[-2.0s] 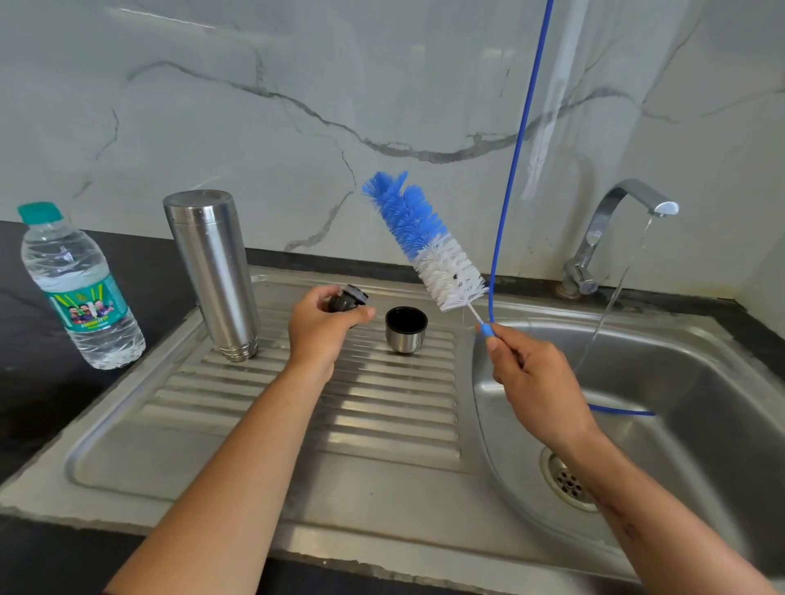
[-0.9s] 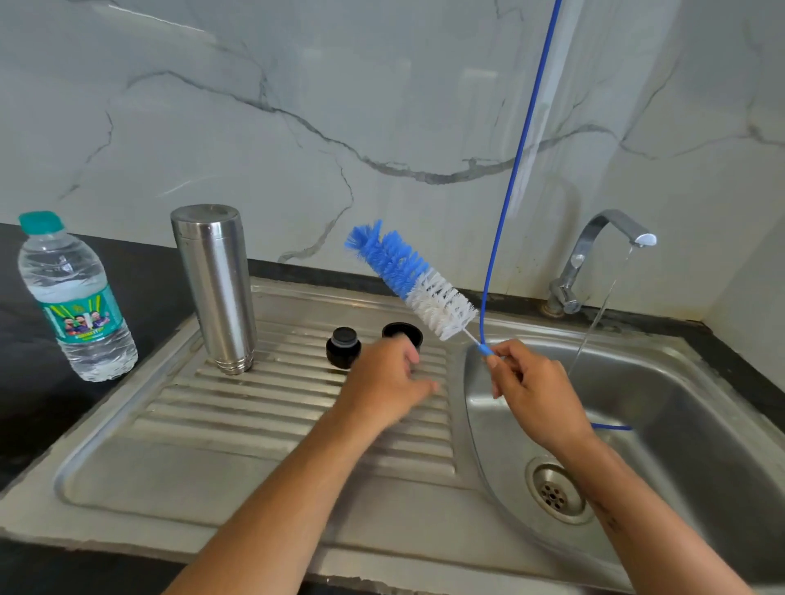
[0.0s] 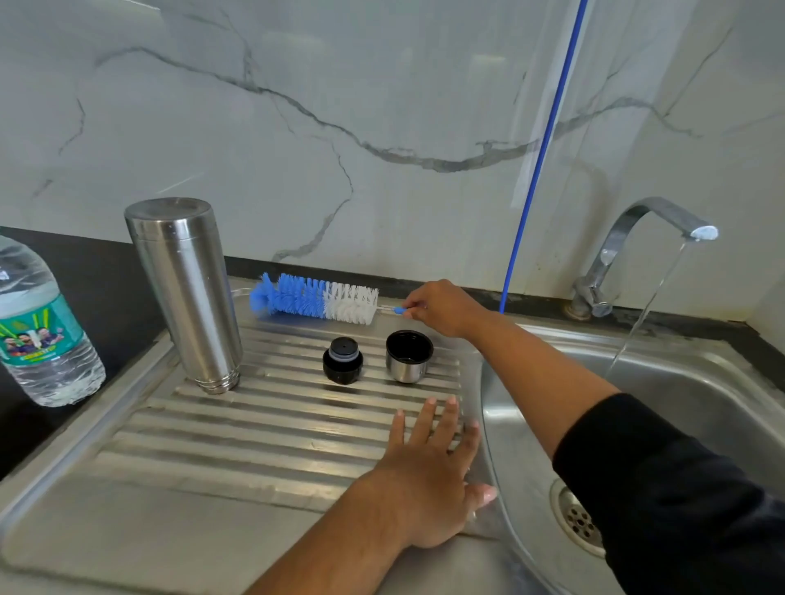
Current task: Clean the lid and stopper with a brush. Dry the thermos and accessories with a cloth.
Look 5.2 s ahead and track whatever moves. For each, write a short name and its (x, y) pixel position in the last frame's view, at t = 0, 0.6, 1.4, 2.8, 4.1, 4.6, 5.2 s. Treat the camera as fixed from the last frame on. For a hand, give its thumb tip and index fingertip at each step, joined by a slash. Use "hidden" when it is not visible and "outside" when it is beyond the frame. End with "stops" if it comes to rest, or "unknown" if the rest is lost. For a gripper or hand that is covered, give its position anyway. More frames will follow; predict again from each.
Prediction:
steel thermos flask: (188, 294) (188, 294) (188, 294) (188, 294) (237, 295) (384, 376) (386, 458)
left hand: (489, 480)/(479, 414) (488, 483)/(478, 417) (491, 485)/(482, 419) (486, 482)/(472, 423) (262, 334)/(189, 272) (356, 522)/(322, 409) (405, 592)/(379, 465)
right hand: (407, 311)/(405, 309) (470, 297)/(466, 299) (612, 302)/(606, 300) (559, 382)/(555, 390) (339, 326)/(248, 396) (396, 351)/(405, 337) (347, 514)/(412, 416)

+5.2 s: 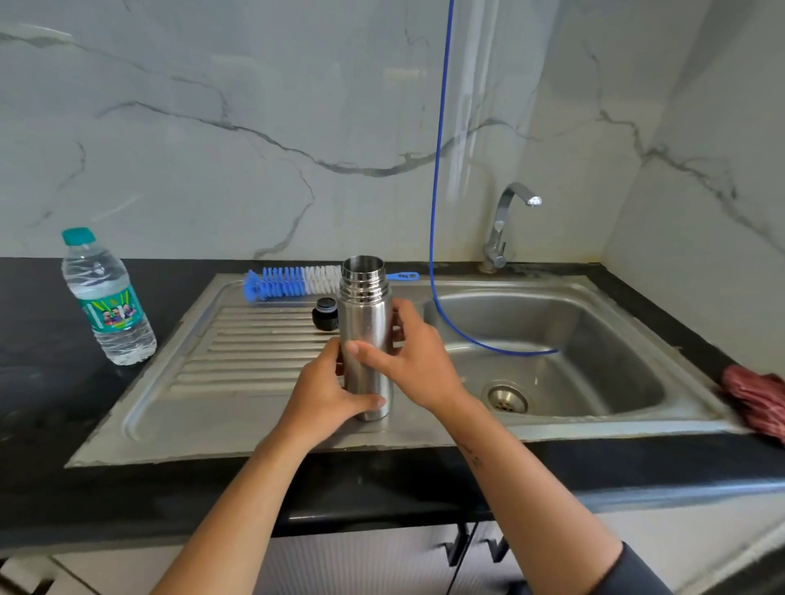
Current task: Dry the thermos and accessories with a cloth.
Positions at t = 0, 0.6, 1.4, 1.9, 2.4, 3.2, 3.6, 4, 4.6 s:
steel thermos flask: (365, 337) (400, 334) (403, 336) (371, 304) (371, 316) (364, 355) (348, 291) (357, 300) (342, 314)
red checked cloth: (757, 399) (757, 399) (734, 377) (572, 336) (410, 284) (334, 229) (318, 281) (329, 302) (318, 220)
left hand: (385, 401)/(362, 345) (414, 402)/(389, 349) (419, 401)/(392, 343) (393, 361)/(381, 310) (376, 334)/(370, 310) (351, 310)/(372, 297) (333, 303)/(360, 303) (335, 313)/(373, 317) (319, 299)/(352, 293)
right hand: (350, 343)/(376, 305) (622, 341)/(630, 343) (765, 386)/(768, 400) (617, 327)/(587, 317) (446, 299)/(440, 287) (342, 276)/(350, 249) (333, 337)/(353, 291) (347, 361)/(358, 313) (337, 256)/(353, 220)

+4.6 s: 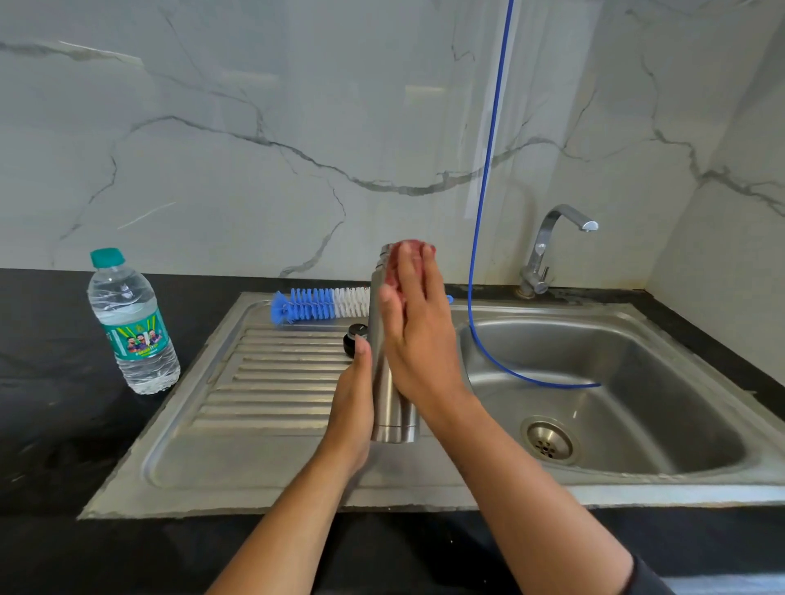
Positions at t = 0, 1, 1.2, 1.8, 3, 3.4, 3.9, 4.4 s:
steel thermos flask: (386, 350) (380, 351) (389, 352) (356, 321) (359, 343) (348, 333) (376, 380) (348, 348)
red checked cloth: (407, 264) (376, 299) (391, 253) (381, 370) (384, 319) (370, 371) (360, 316) (381, 378)
left hand: (366, 336)/(398, 326) (354, 327)/(377, 311) (376, 341)/(405, 341) (341, 326)/(367, 331) (368, 337)/(387, 337) (333, 336)/(373, 333) (359, 334)/(390, 330) (361, 340)/(375, 333)
right hand: (388, 287)/(404, 246) (356, 340)/(356, 293) (384, 274)/(395, 236) (371, 403)/(387, 345) (372, 323)/(379, 293) (360, 390)/(380, 334) (349, 303)/(365, 260) (371, 334)/(360, 331)

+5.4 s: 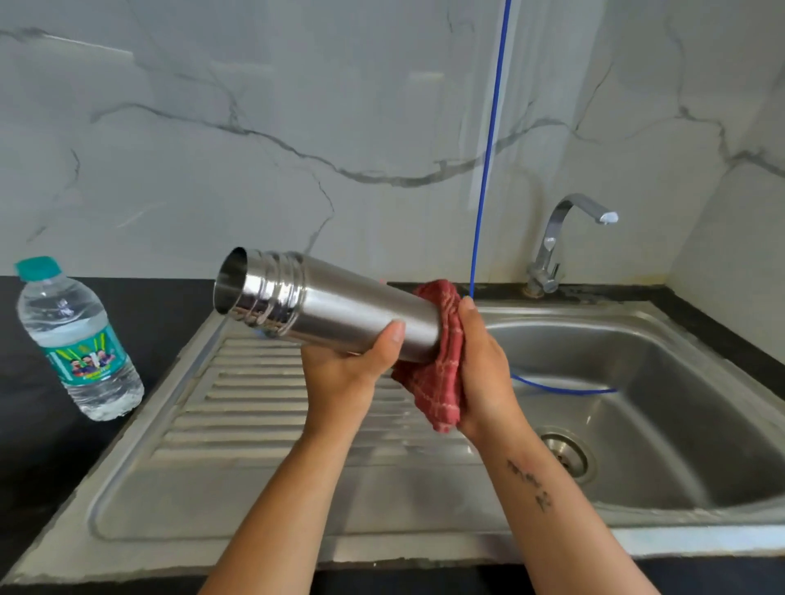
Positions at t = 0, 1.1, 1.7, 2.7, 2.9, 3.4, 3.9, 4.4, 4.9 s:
steel thermos flask: (334, 308) (335, 303) (438, 375) (471, 377) (465, 385) (449, 362) (452, 373) (455, 375) (448, 368)
red checked cloth: (438, 356) (433, 389) (490, 300) (544, 305) (541, 305) (525, 311) (532, 323) (527, 313) (529, 293)
left hand: (394, 329)/(363, 293) (388, 333)/(363, 304) (483, 411)/(466, 350) (488, 435)/(482, 364) (486, 432)/(477, 365) (478, 415)/(448, 349) (476, 422)/(451, 357) (488, 425)/(458, 356) (479, 413)/(463, 347)
right hand: (458, 299)/(417, 314) (453, 318)/(424, 349) (450, 282)/(459, 269) (518, 278)/(517, 277) (514, 279)/(515, 277) (486, 284)/(500, 288) (504, 291)/(515, 297) (494, 288)/(504, 297) (495, 270)/(497, 274)

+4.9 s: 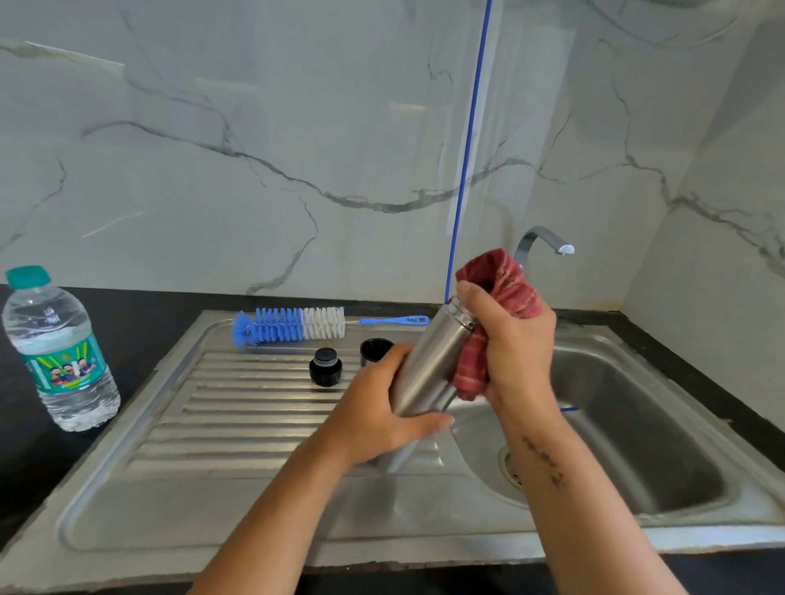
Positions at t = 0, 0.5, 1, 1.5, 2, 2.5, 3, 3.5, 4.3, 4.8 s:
black thermos stopper: (325, 367) (325, 367) (325, 367) (325, 367) (325, 367) (325, 367) (335, 361) (369, 372) (369, 350) (373, 366)
steel thermos flask: (422, 380) (409, 360) (325, 339) (135, 404) (133, 418) (123, 421) stops
red checked cloth: (493, 313) (467, 304) (425, 376) (409, 395) (421, 390) (416, 388) (418, 385) (407, 373) (397, 390) (395, 384)
left hand: (448, 421)/(435, 360) (441, 393)/(404, 355) (356, 385)/(309, 346) (205, 431)/(135, 402) (202, 450)/(131, 420) (301, 441)/(281, 430) (343, 361)/(336, 340) (364, 348)/(373, 371) (382, 352)/(368, 330) (397, 363)/(387, 346)
right hand: (464, 291)/(466, 295) (446, 277)/(459, 308) (436, 341)/(411, 340) (423, 364)/(394, 368) (436, 358)/(425, 354) (435, 360)/(424, 356) (432, 364)/(428, 356) (400, 370)/(395, 332) (411, 356)/(391, 351) (398, 354)/(393, 324)

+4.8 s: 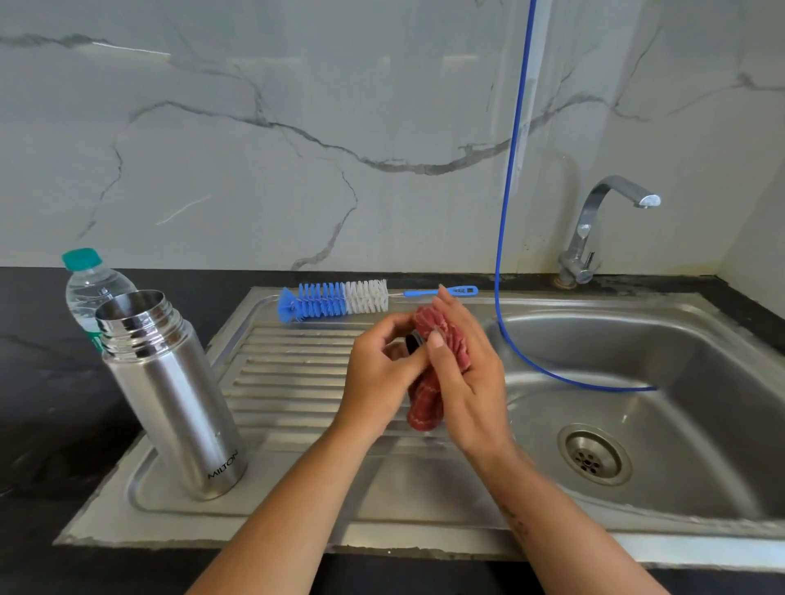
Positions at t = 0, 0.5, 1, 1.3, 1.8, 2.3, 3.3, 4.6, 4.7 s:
black thermos stopper: (413, 343) (390, 314) (412, 339) (394, 323) (408, 346) hidden hidden (308, 394) (310, 392)
red checked cloth: (437, 363) (453, 351) (441, 368) (448, 356) (461, 349) (417, 379) (423, 369) (457, 362) (458, 359)
left hand: (439, 340)/(428, 321) (387, 315)/(382, 298) (422, 342)/(409, 320) (398, 315)/(391, 312) (411, 325)/(422, 339) (387, 315)/(396, 336) (394, 318)/(400, 336) (328, 396)/(275, 353) (334, 385)/(279, 341)
right hand: (440, 330)/(434, 297) (484, 318)/(456, 314) (441, 332)/(425, 317) (466, 320)/(440, 312) (463, 322)/(460, 286) (414, 348)/(407, 315) (425, 339)/(421, 312) (495, 326)/(472, 324) (498, 325)/(472, 324)

